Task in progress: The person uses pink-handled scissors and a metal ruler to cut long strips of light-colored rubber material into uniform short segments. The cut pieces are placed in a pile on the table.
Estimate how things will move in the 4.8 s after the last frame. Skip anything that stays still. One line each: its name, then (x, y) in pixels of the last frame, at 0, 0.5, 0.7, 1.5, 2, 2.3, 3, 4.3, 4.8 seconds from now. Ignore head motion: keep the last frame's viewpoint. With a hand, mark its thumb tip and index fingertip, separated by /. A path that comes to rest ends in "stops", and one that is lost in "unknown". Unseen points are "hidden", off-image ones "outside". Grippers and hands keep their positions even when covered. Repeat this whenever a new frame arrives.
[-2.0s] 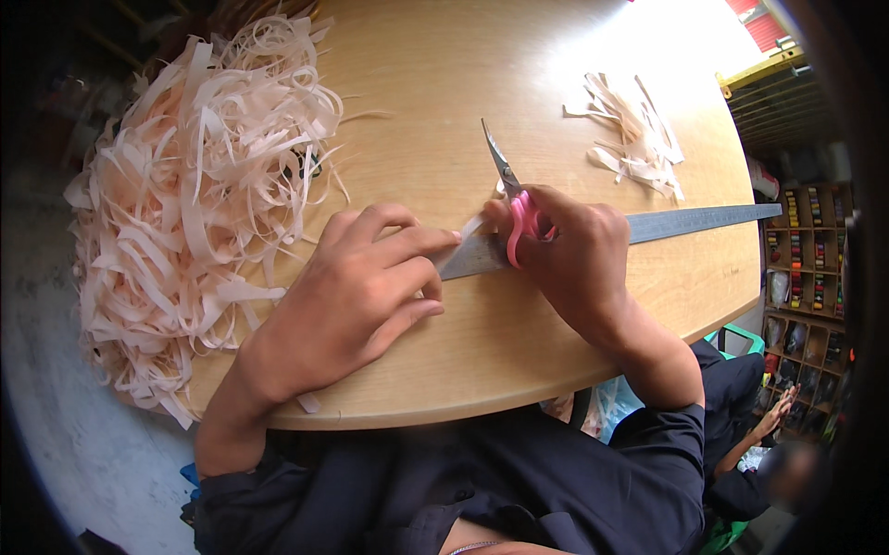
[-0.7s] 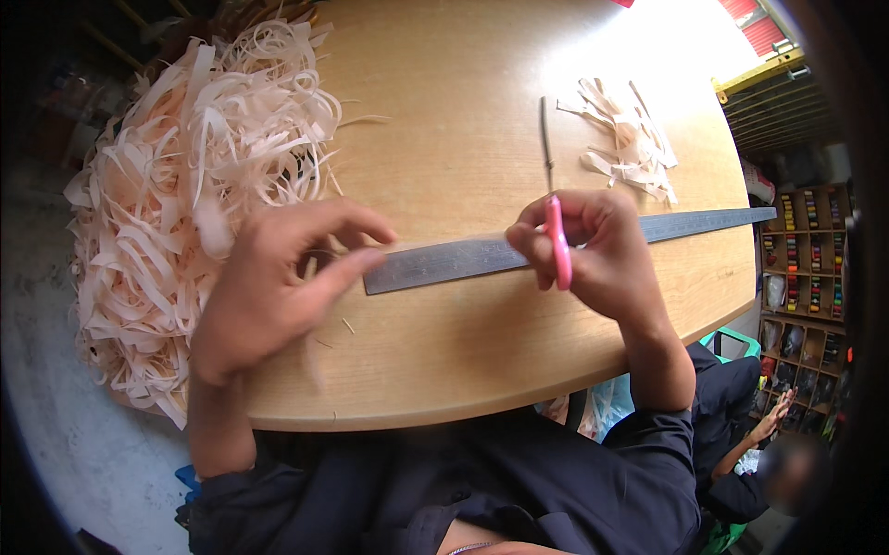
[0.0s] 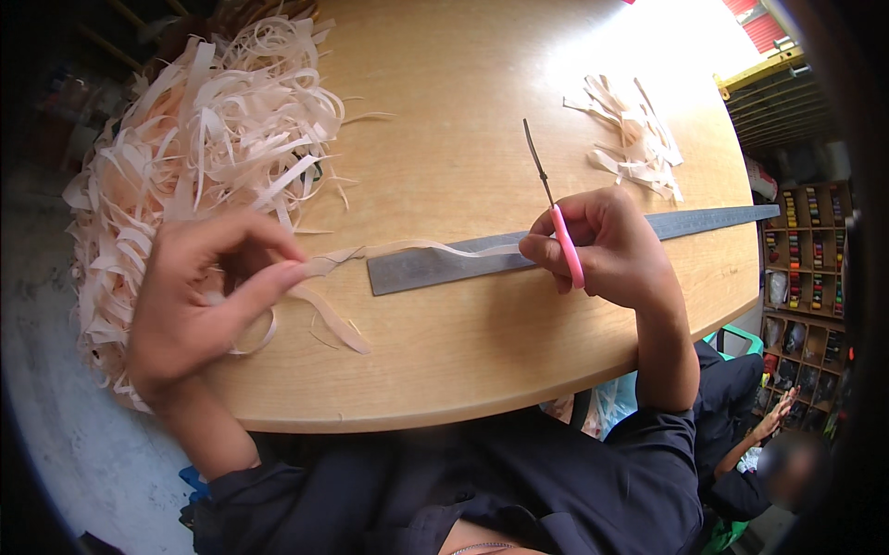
long pale rubber strip: (410, 246) (444, 252) (421, 251) (411, 255) (411, 257) (412, 258) (405, 246) (468, 245) (461, 269)
left hand: (294, 284)/(290, 268) (401, 274)/(411, 247) (369, 275)/(359, 262) (319, 243)/(307, 236) (333, 266)/(319, 252) (320, 259)/(308, 253) (119, 167)/(124, 189) (429, 288)/(446, 254) (429, 305)/(437, 279)

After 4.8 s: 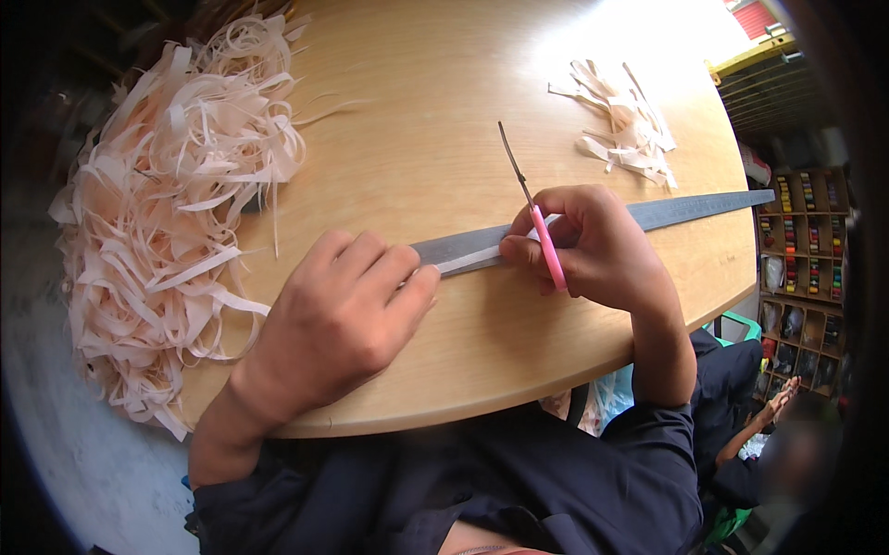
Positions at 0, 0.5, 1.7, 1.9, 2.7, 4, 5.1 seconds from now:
pink-handled scissors: (535, 212) (549, 193) (543, 209) (543, 208) (543, 206) (478, 329) (547, 209)
long pale rubber strip: (447, 265) (410, 274) (397, 275) (399, 278) (397, 260) (423, 251) (390, 252)
left hand: (416, 304)/(422, 277) (456, 321)/(479, 264) (330, 294)/(324, 276) (344, 291)/(333, 280) (350, 288)/(339, 274) (403, 265)/(392, 246) (367, 256)/(366, 242)
right hand: (502, 251)/(518, 248) (515, 222)/(532, 219) (516, 246)/(539, 234) (515, 246)/(539, 233) (491, 265)/(532, 247) (454, 397)/(500, 386) (508, 225)/(521, 201)

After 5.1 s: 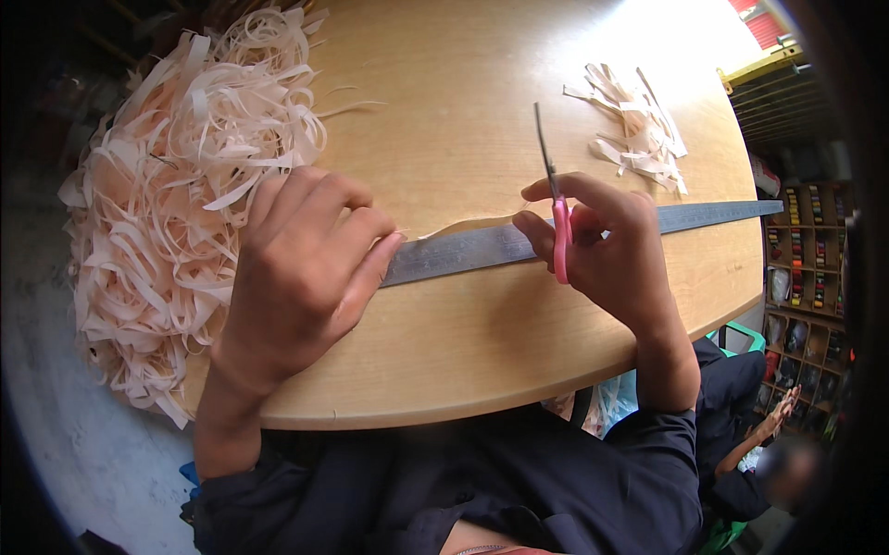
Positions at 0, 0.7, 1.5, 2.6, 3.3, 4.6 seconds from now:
pink-handled scissors: (558, 203) (726, 134) (622, 148) (509, 263) (505, 278) (489, 260)
long pale rubber strip: (403, 239) (415, 231) (458, 273) (452, 281) (477, 282) hidden
short pale rubber segment: (465, 222) (667, 117) stops
left hand: (379, 242)/(379, 228) (389, 239)/(395, 228) (454, 277)/(458, 240) (418, 301)/(425, 286) (433, 297)/(455, 281) (516, 359)/(492, 209)
right hand: (520, 218)/(533, 194) (692, 112)/(701, 114) (570, 155)/(584, 152) (493, 286)/(503, 258) (492, 304)/(502, 282) (450, 313)/(482, 185)

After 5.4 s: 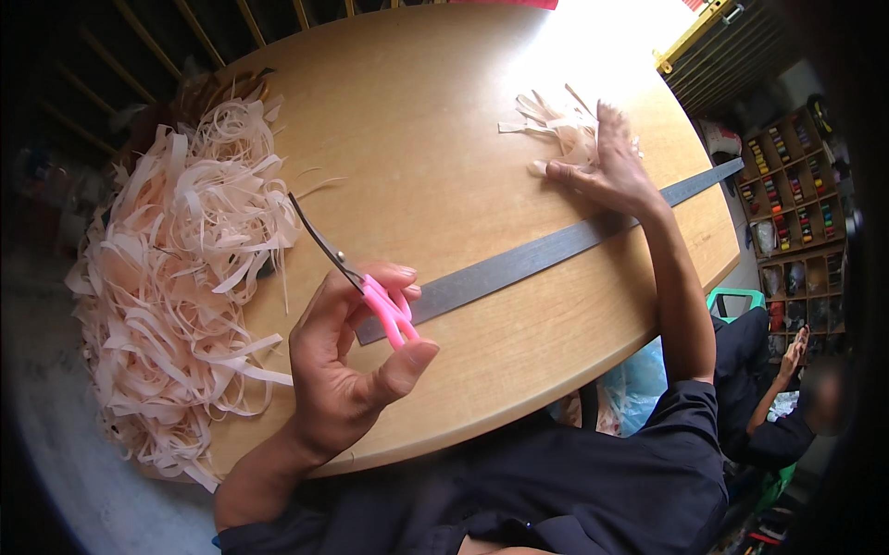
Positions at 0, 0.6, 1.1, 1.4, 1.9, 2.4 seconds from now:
pink-handled scissors: (369, 289) (334, 266) (327, 268) (339, 267) (319, 256) (386, 276)
bunch of cut rubber pieces: (572, 135) (556, 122) (721, 343) (610, 408) hidden hidden
left hand: (432, 350)/(400, 273) (396, 318)/(375, 269) (385, 317)/(371, 276) (396, 310)/(381, 272) (377, 296)/(361, 260) (432, 331)/(409, 293)
right hand: (540, 171)/(600, 107) (577, 136)/(582, 129) (700, 346)/(711, 333) (601, 428)/(608, 420) (594, 397)/(598, 392) (595, 415)/(596, 415)

